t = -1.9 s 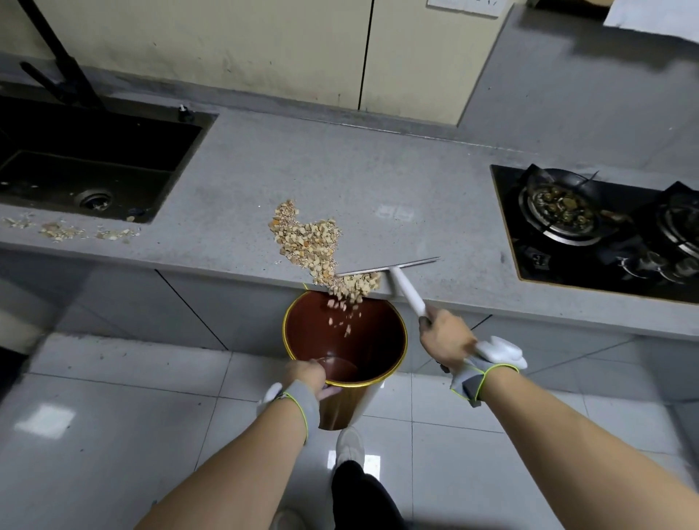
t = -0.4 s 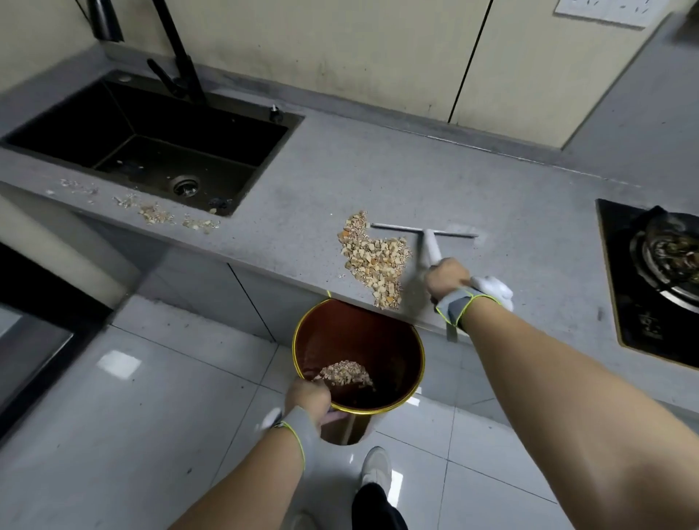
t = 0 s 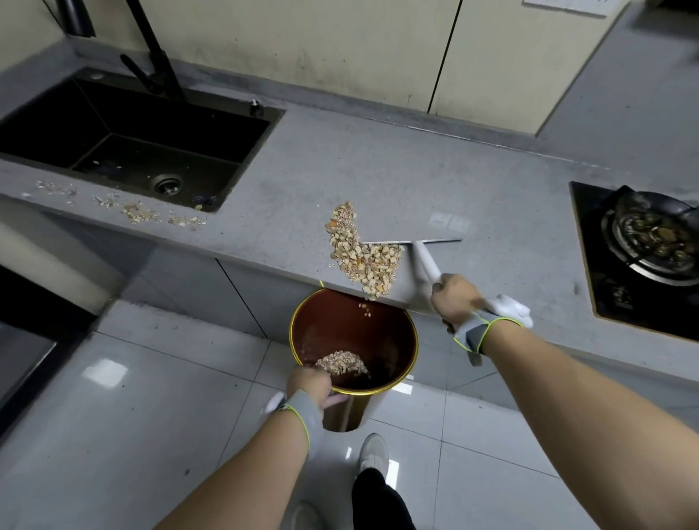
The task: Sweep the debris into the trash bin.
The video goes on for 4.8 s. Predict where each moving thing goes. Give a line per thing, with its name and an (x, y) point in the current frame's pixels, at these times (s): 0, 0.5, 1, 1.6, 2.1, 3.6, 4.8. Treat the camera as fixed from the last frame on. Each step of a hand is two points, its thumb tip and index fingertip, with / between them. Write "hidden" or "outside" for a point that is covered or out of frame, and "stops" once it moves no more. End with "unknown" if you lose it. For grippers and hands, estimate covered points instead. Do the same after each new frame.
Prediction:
white-handled squeegee scraper: (423, 256) (436, 268) (447, 296) (447, 337) (420, 255) (376, 249) (429, 328)
brown gold-rimmed trash bin: (354, 350) (358, 351) (370, 358) (381, 361) (356, 349) (338, 341) (367, 356)
pile of oat-like debris: (363, 256) (364, 266) (365, 277) (347, 249) (347, 249) (352, 272) (359, 370)
left hand: (322, 373)/(327, 371) (329, 376)/(336, 371) (340, 375)/(346, 372) (356, 381)/(361, 379) (333, 377)/(339, 372) (309, 368)/(315, 364) (346, 383)/(349, 375)
right hand: (440, 284)/(439, 292) (452, 299)/(450, 309) (464, 335)/(463, 342) (477, 389)/(473, 391) (436, 297)/(428, 302) (409, 274)/(401, 283) (459, 380)/(452, 374)

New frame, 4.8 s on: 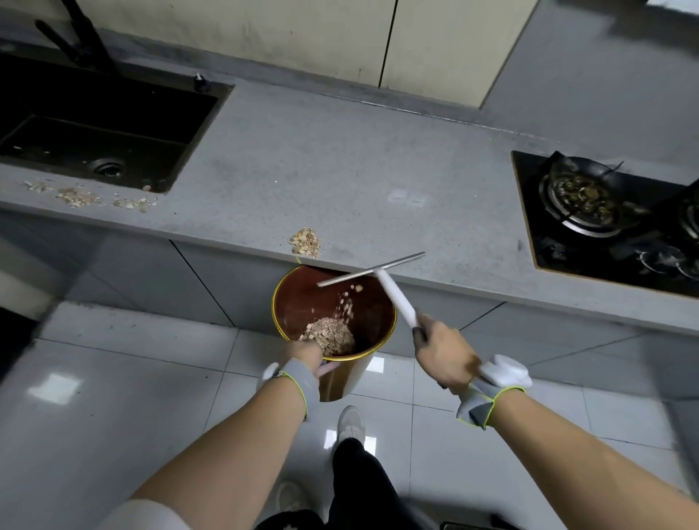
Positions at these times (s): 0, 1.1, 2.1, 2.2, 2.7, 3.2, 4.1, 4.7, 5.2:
white-handled squeegee scraper: (389, 285) (334, 250) (215, 218) (184, 198) (142, 152) (123, 188) (112, 186) (93, 222) (67, 174)
brown gold-rimmed trash bin: (334, 321) (290, 311) (199, 317) (162, 308) (93, 276) (65, 277) (73, 275) (110, 283) (25, 269)
pile of oat-like debris: (328, 335) (282, 328) (191, 335) (156, 326) (90, 291) (50, 285) (61, 284) (101, 293) (18, 282)
left hand: (315, 348)/(318, 342) (273, 344)/(275, 337) (171, 351)/(179, 343) (133, 345)/(139, 337) (64, 308)/(73, 304) (18, 291)/(33, 291) (34, 294)/(41, 292) (75, 309)/(86, 300) outside
right hand: (418, 327)/(413, 324) (358, 285)/(360, 290) (234, 251)/(236, 253) (208, 233)/(208, 235) (156, 182)/(165, 189) (120, 219)/(129, 232) (109, 217)/(123, 227) (110, 254)/(115, 265) (66, 206)/(71, 216)

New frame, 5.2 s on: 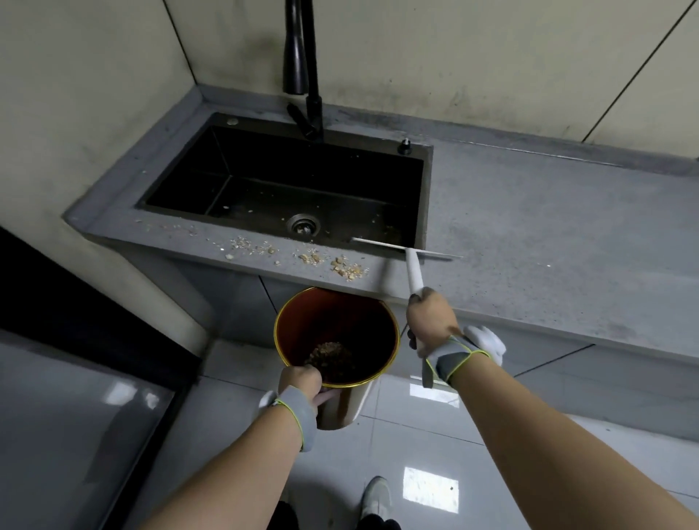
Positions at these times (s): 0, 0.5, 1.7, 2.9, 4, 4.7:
white-handled squeegee scraper: (413, 264) (340, 261) (407, 302) (262, 251) (307, 279) (230, 239)
brown gold-rimmed trash bin: (336, 345) (283, 333) (373, 356) (220, 319) (288, 337) (190, 312)
pile of oat-like debris: (329, 357) (271, 338) (363, 363) (210, 324) (280, 345) (179, 318)
left hand: (314, 374)/(318, 367) (259, 354)/(264, 346) (355, 375)/(356, 366) (194, 332)/(204, 335) (265, 360)/(270, 346) (161, 330)/(171, 330)
right hand: (417, 296)/(413, 304) (334, 299)/(338, 303) (433, 347)/(426, 352) (252, 288)/(261, 292) (322, 324)/(321, 331) (219, 271)/(229, 276)

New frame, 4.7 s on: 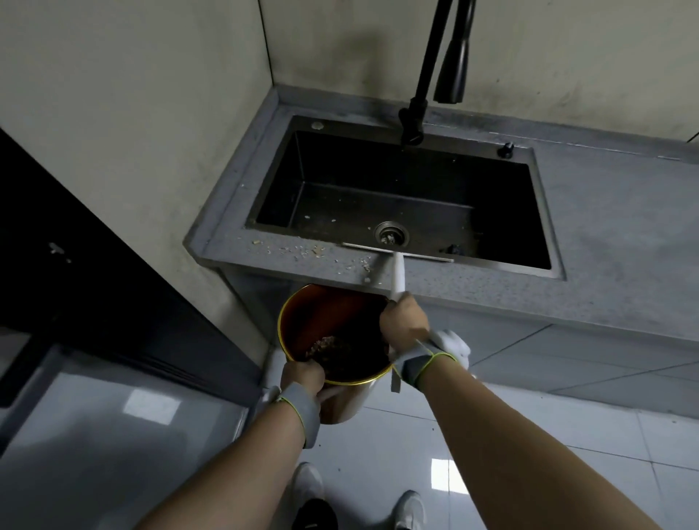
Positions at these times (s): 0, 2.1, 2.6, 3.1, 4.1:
white-handled squeegee scraper: (399, 267) (299, 251) (251, 246) (298, 321) outside
brown gold-rimmed trash bin: (335, 343) hidden hidden (269, 337) (687, 452)
pile of oat-like debris: (325, 350) hidden hidden hidden (671, 465)
right hand: (394, 303)/(396, 307) (305, 284)/(310, 288) (258, 287)/(269, 278) (329, 353)/(329, 321) outside

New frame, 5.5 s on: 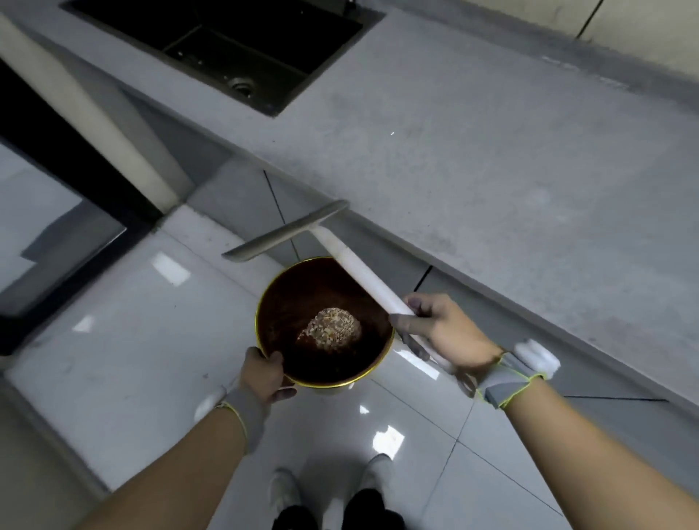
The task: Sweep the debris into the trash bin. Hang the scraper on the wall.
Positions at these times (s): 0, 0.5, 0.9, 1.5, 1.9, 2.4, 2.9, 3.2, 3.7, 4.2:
white-handled squeegee scraper: (343, 256) (358, 319) (385, 324) (317, 294) (126, 249) outside hidden hidden hidden hidden
brown gold-rimmed trash bin: (324, 323) (344, 347) (373, 350) (348, 356) (348, 356) hidden hidden hidden hidden hidden
pile of oat-like debris: (332, 329) (342, 347) (369, 345) (340, 351) (340, 351) hidden hidden hidden hidden hidden
left hand: (279, 352)/(277, 354) (317, 372)/(315, 370) (348, 372)/(345, 367) (331, 330)/(339, 302) (131, 252)/(124, 236) outside unknown
right hand: (391, 321)/(404, 330) (397, 348)/(399, 344) (416, 357)/(413, 348) (358, 330)/(354, 323) (171, 204)/(157, 200) unknown

